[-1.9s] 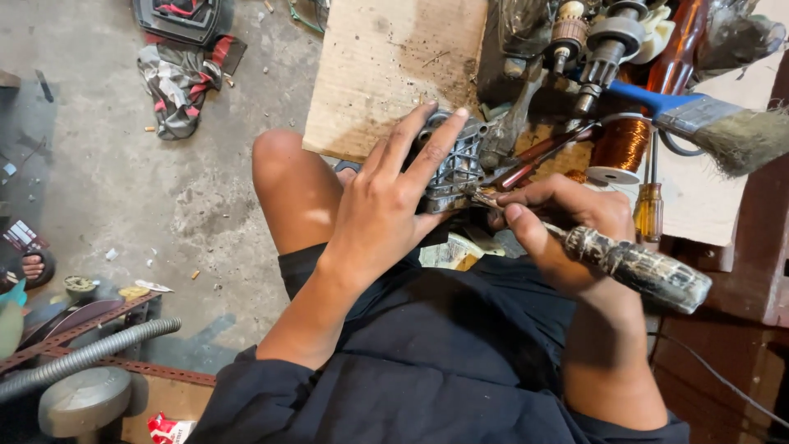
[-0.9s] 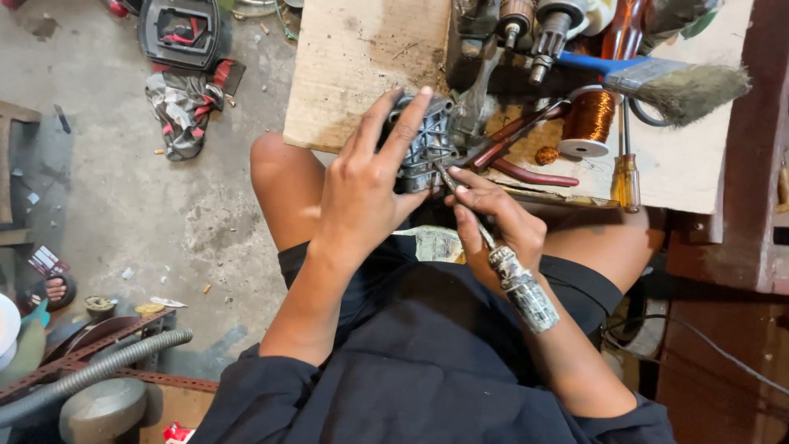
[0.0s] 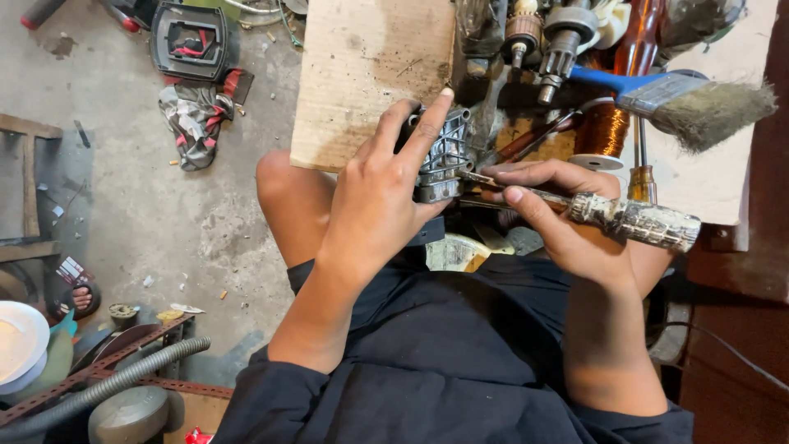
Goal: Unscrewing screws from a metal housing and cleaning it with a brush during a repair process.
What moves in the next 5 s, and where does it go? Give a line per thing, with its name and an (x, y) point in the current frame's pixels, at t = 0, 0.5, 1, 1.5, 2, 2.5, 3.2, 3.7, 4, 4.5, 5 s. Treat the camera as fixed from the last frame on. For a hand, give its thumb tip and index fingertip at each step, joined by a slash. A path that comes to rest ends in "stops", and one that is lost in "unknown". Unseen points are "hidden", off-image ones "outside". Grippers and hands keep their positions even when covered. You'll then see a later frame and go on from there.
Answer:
screwdriver with worn whitish handle: (582, 208) (580, 207) (559, 193) (561, 210) (544, 217) (561, 198) (542, 237) (573, 205) (580, 184) (574, 170) (573, 178)
ribbed metal gear housing: (439, 154) (440, 155) (423, 150) (426, 152) (418, 151) (426, 155) (434, 154) (434, 159) stops
left hand: (445, 200)/(445, 94) (443, 201)/(448, 98) (434, 199)/(426, 88) (437, 197)/(427, 93) (425, 203)/(414, 93) (436, 204)/(422, 99) (426, 200)/(429, 98) (435, 208)/(434, 106) (440, 203)/(433, 106) (444, 206)/(428, 105) (438, 198)/(429, 106)
right hand: (508, 188)/(499, 178) (498, 196)/(494, 184) (481, 181)/(478, 172) (485, 190)/(481, 183) (472, 193)/(466, 184) (480, 180)/(474, 180) (470, 195)/(478, 193) (486, 189)/(486, 181) (500, 171)/(490, 171) (499, 164)/(486, 169) (496, 169)/(482, 170)

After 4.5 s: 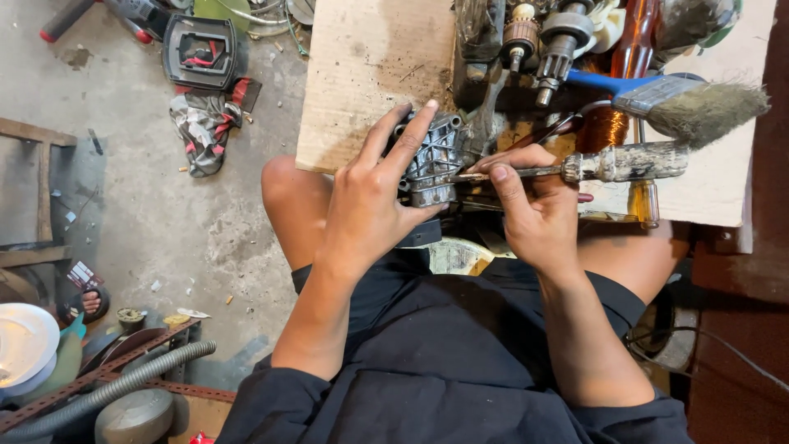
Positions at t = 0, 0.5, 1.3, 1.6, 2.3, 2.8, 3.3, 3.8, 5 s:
screwdriver with worn whitish handle: (572, 169) (571, 176) (574, 185) (567, 205) (565, 205) (564, 204) (564, 201) (562, 188) (560, 199)
right hand: (499, 164)/(486, 169) (495, 168)/(481, 170) (502, 171)/(492, 172) (491, 180)/(484, 177) (488, 180)/(477, 178) (488, 183)/(478, 181) (490, 183)/(477, 183) (482, 181)/(473, 180) (481, 184)/(472, 183)

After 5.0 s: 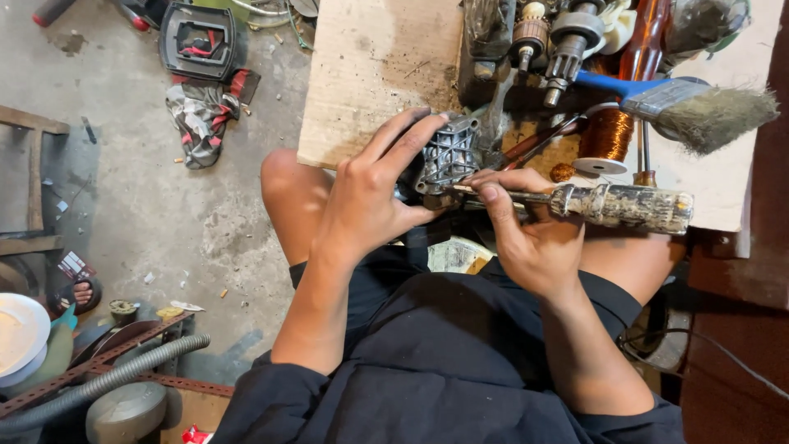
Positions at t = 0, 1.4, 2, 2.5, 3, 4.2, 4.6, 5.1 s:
screwdriver with worn whitish handle: (567, 201) (570, 215) (576, 198) (571, 226) (569, 226) (548, 230) (549, 228) (536, 242)
ribbed metal gear housing: (445, 158) (449, 161) (452, 162) (452, 164) (457, 165) (436, 145) stops
left hand: (438, 197)/(441, 119) (446, 202)/(447, 124) (447, 206)/(450, 124) (430, 203)/(451, 126) (454, 206)/(458, 129) (446, 186)/(413, 105) (447, 185)/(409, 106) (440, 187)/(408, 107)
right hand: (488, 184)/(479, 183) (494, 201)/(477, 198) (507, 191)/(489, 191) (498, 202)/(484, 203) (490, 208)/(478, 206) (474, 199)/(463, 190) (472, 199)/(462, 192) (462, 199)/(454, 191)

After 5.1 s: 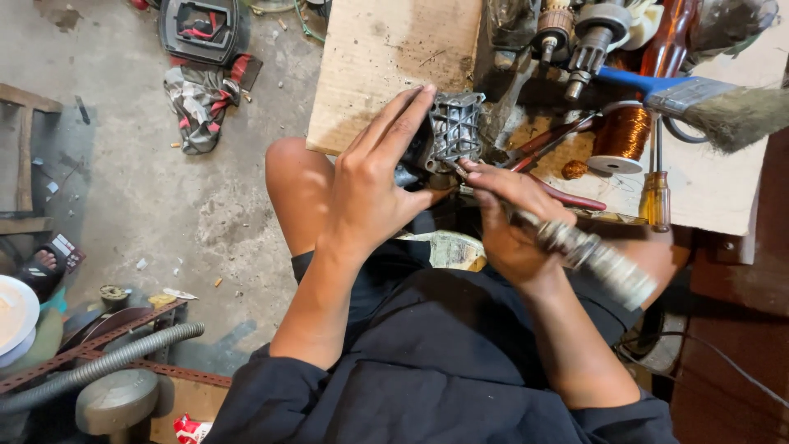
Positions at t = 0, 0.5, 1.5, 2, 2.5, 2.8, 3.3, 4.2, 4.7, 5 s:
screwdriver with worn whitish handle: (554, 234) (553, 235) (558, 232) (565, 218) (571, 212) (570, 201) (572, 193) (564, 218) (561, 206) (554, 212)
left hand: (453, 177)/(428, 92) (464, 174)/(431, 92) (451, 176)/(426, 90) (458, 175)/(426, 90) (455, 181)/(429, 89) (452, 180)/(429, 93) (444, 198)/(429, 94) (451, 179)/(430, 97) (444, 186)/(432, 95) (458, 181)/(432, 96)

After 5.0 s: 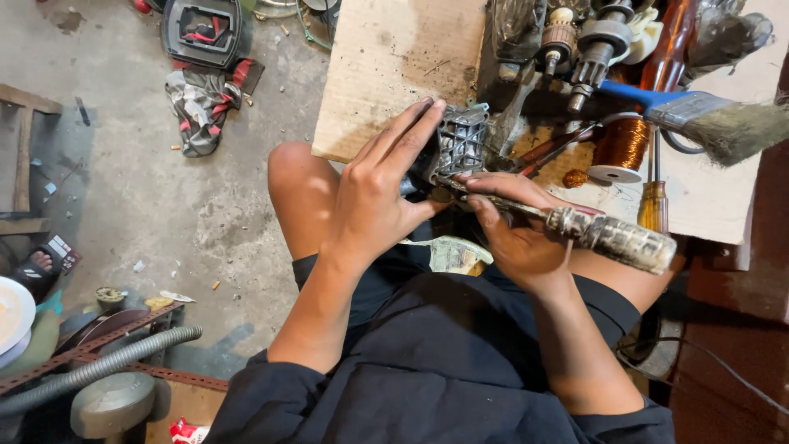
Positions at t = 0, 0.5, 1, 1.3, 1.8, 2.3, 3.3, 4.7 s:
screwdriver with worn whitish handle: (557, 221) (563, 210) (567, 207) (564, 216) (565, 228) (576, 207) (569, 218) (566, 207)
left hand: (463, 189)/(440, 107) (442, 190)/(438, 104) (443, 190)/(439, 105) (459, 188)/(437, 105) (455, 200)/(434, 103) (462, 191)/(438, 104) (460, 191)/(436, 105) (454, 190)/(441, 106)

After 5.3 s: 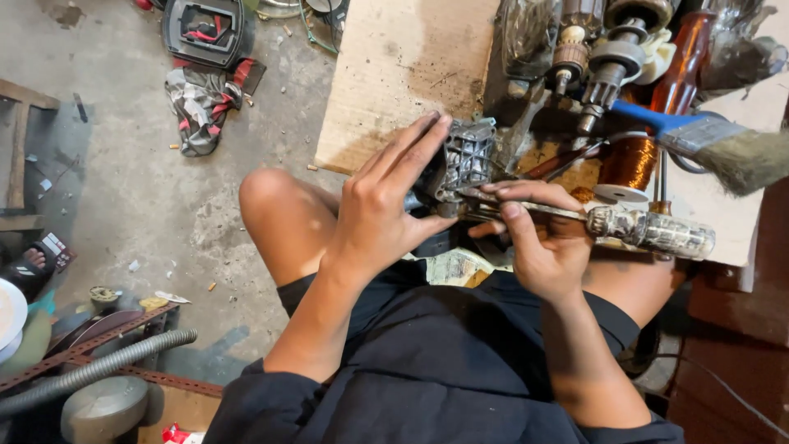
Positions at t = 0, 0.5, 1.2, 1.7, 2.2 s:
screwdriver with worn whitish handle: (594, 220) (585, 236) (561, 243) (547, 286) (515, 301)
right hand: (509, 205)/(501, 196) (495, 211)/(489, 204) (473, 216)/(465, 208) (463, 228)/(471, 221) (453, 231)/(456, 224)

